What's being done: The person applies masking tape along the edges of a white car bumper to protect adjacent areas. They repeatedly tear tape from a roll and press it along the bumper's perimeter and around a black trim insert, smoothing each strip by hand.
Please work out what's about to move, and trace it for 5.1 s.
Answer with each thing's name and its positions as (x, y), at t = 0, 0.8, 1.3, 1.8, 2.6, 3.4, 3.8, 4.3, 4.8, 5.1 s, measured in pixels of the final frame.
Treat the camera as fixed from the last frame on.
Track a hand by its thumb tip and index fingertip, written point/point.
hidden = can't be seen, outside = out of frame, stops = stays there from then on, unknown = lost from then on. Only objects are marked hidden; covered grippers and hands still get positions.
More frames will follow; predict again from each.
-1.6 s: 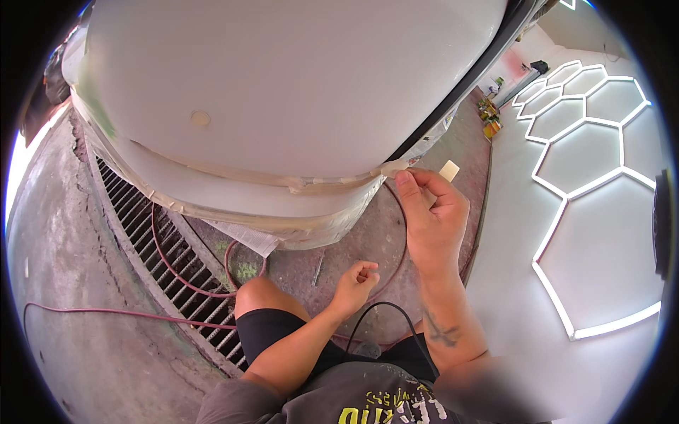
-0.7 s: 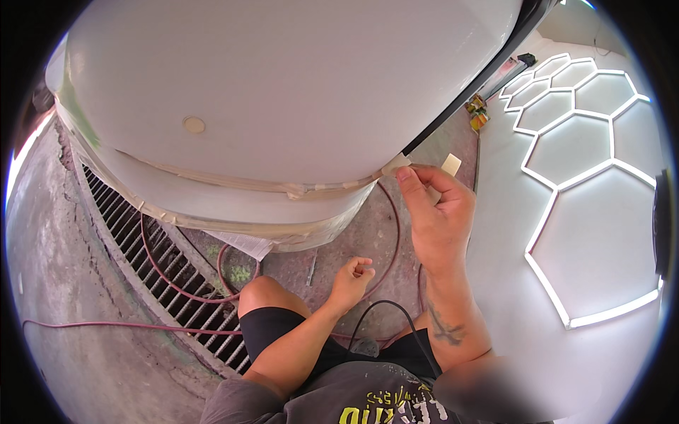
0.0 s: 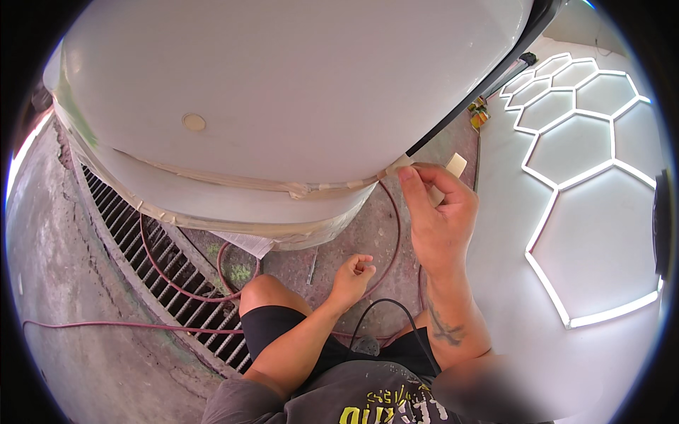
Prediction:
roll of masking tape: (448, 175) (449, 174) (418, 197) (418, 194) (435, 178) (403, 201) (401, 203) (414, 193) (420, 186) (422, 184)
right hand: (404, 169)/(402, 174) (408, 168)/(404, 175) (403, 170)/(399, 172) (396, 169)/(398, 167) (400, 161)/(399, 171) (389, 175)/(391, 182) (391, 172)/(389, 178) (389, 170)/(384, 179) (387, 170)/(387, 184) (386, 168)/(390, 186)

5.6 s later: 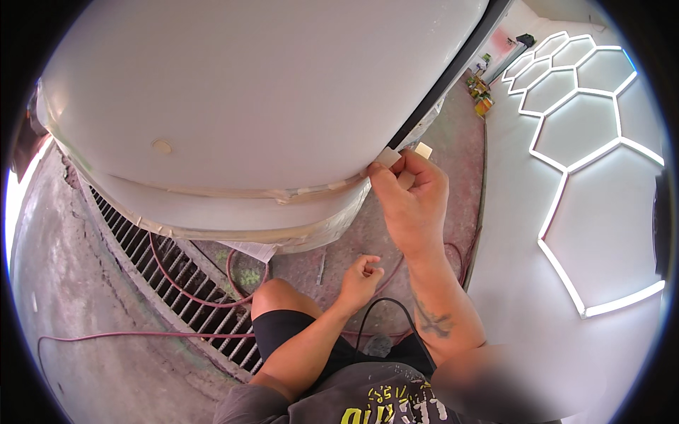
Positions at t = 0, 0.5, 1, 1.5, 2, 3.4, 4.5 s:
roll of masking tape: (411, 173) (424, 170) (427, 167) (427, 165) (429, 167) (422, 161) (429, 255)
left hand: (381, 271)/(378, 261) (376, 270)/(372, 260) (377, 270)/(373, 261) (378, 270)/(373, 261) (378, 271)/(374, 260) (374, 269)/(370, 260) (362, 230)/(353, 190)
right hand: (373, 170)/(383, 184) (381, 160)/(387, 167) (383, 155)/(388, 161) (382, 152)/(386, 159) (379, 152)/(389, 159) (381, 152)/(396, 155) (410, 254)/(417, 249)

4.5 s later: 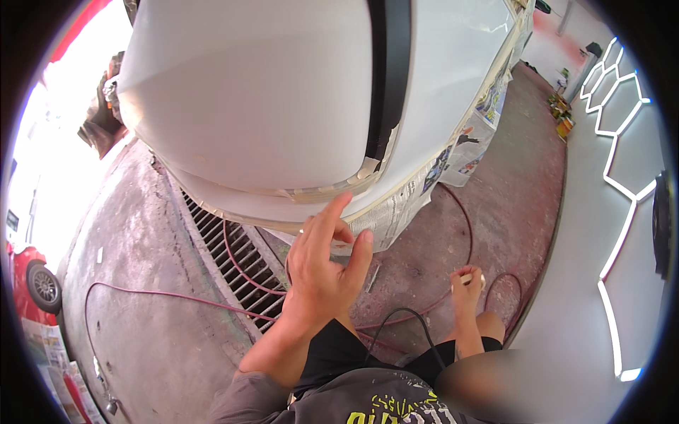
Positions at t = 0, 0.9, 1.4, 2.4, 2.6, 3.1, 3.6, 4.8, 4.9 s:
roll of masking tape: (472, 280) (456, 271) (454, 266) (428, 271) (426, 275) (426, 246) (421, 261) (437, 255) (438, 255)
left hand: (361, 234)/(349, 197) (340, 210)/(331, 161) (325, 215)/(335, 161) (366, 203)/(332, 166) (368, 195)/(339, 159) (400, 264)/(396, 256) (359, 160)/(370, 144) (351, 166)/(359, 146) (350, 157)/(360, 135)
right hand: (452, 276)/(461, 272) (435, 269)/(443, 264) (432, 265)/(440, 261) (422, 274)/(433, 257) (420, 278)/(431, 261) (421, 277)/(425, 239) (409, 276)/(419, 251) (425, 270)/(433, 248) (426, 271)/(434, 249)

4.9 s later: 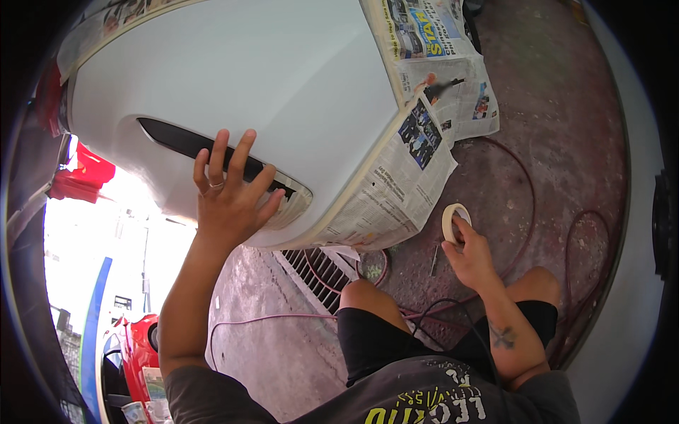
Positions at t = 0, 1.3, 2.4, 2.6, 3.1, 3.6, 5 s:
roll of masking tape: (455, 224) (390, 240) (398, 274) (394, 265) (379, 237) (406, 198) (313, 114)
longer strip of masking tape: hidden hidden hidden hidden (364, 249) (310, 192) (248, 155)
left hand: (276, 190)/(268, 176) (380, 272)/(361, 228) (375, 273)/(371, 264) (380, 277)/(377, 272) (357, 252)/(354, 254) (335, 242)/(317, 224) (223, 150)/(222, 144)
right hand: (444, 245)/(451, 218) (393, 275)/(386, 255) (407, 300)/(395, 286) (405, 288)/(394, 265) (376, 227)/(357, 203) (374, 219)/(381, 209) (264, 159)/(272, 152)

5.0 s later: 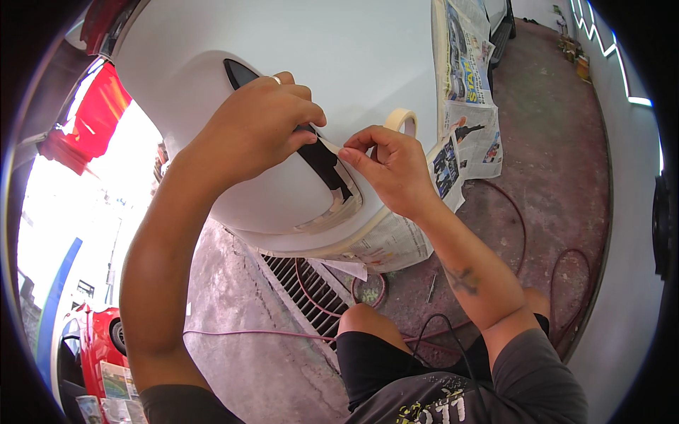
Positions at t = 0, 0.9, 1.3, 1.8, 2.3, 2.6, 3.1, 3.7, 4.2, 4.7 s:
roll of masking tape: (400, 127) (395, 147) (393, 152) (390, 154) (392, 159) (392, 160) (391, 161) (391, 164) (390, 165) (391, 192)
left hand: (309, 132)/(309, 126) (312, 134)/(310, 129) (305, 131)/(307, 123) (313, 136)/(317, 127) (317, 137)/(312, 131) (314, 136)/(308, 133) (314, 135)/(311, 134) (295, 135)/(299, 124) (308, 151)/(309, 147) (307, 160)/(308, 151)
right hand: (343, 155)/(347, 151) (344, 158)/(348, 152) (338, 159)/(342, 161) (339, 156)/(343, 160) (339, 161)/(346, 163) (339, 162)/(347, 164) (338, 165)/(346, 165) (336, 169)/(343, 168) (334, 171)/(337, 166) (347, 216)/(349, 208)

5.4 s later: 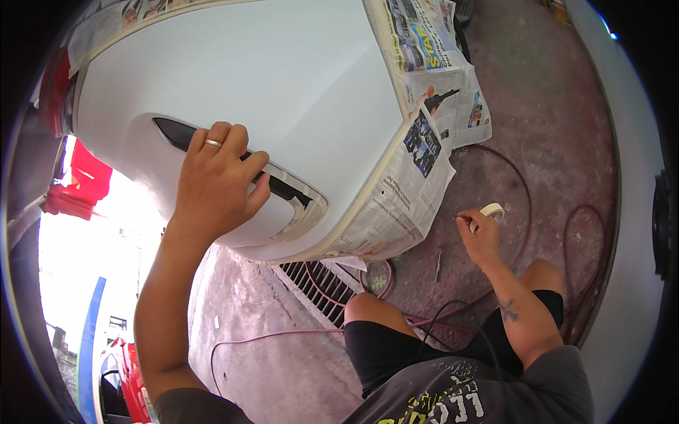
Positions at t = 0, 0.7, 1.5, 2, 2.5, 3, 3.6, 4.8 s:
roll of masking tape: (490, 216) (488, 214) (487, 219) (404, 225) (396, 236) (396, 294) (372, 324) (374, 213)
left hand: (258, 179)/(257, 168) (243, 173)/(237, 154) (282, 219)/(274, 195) (340, 256)/(331, 250) (398, 269)/(385, 242) (398, 310)/(389, 301) (362, 326)/(355, 322) (299, 266)/(295, 270)
right hand: (458, 222)/(459, 216) (458, 221)/(459, 216) (464, 225)/(465, 210) (406, 251)/(402, 218) (403, 266)/(391, 231) (397, 311)/(385, 295) (381, 338)/(368, 330) (385, 187)/(379, 173)

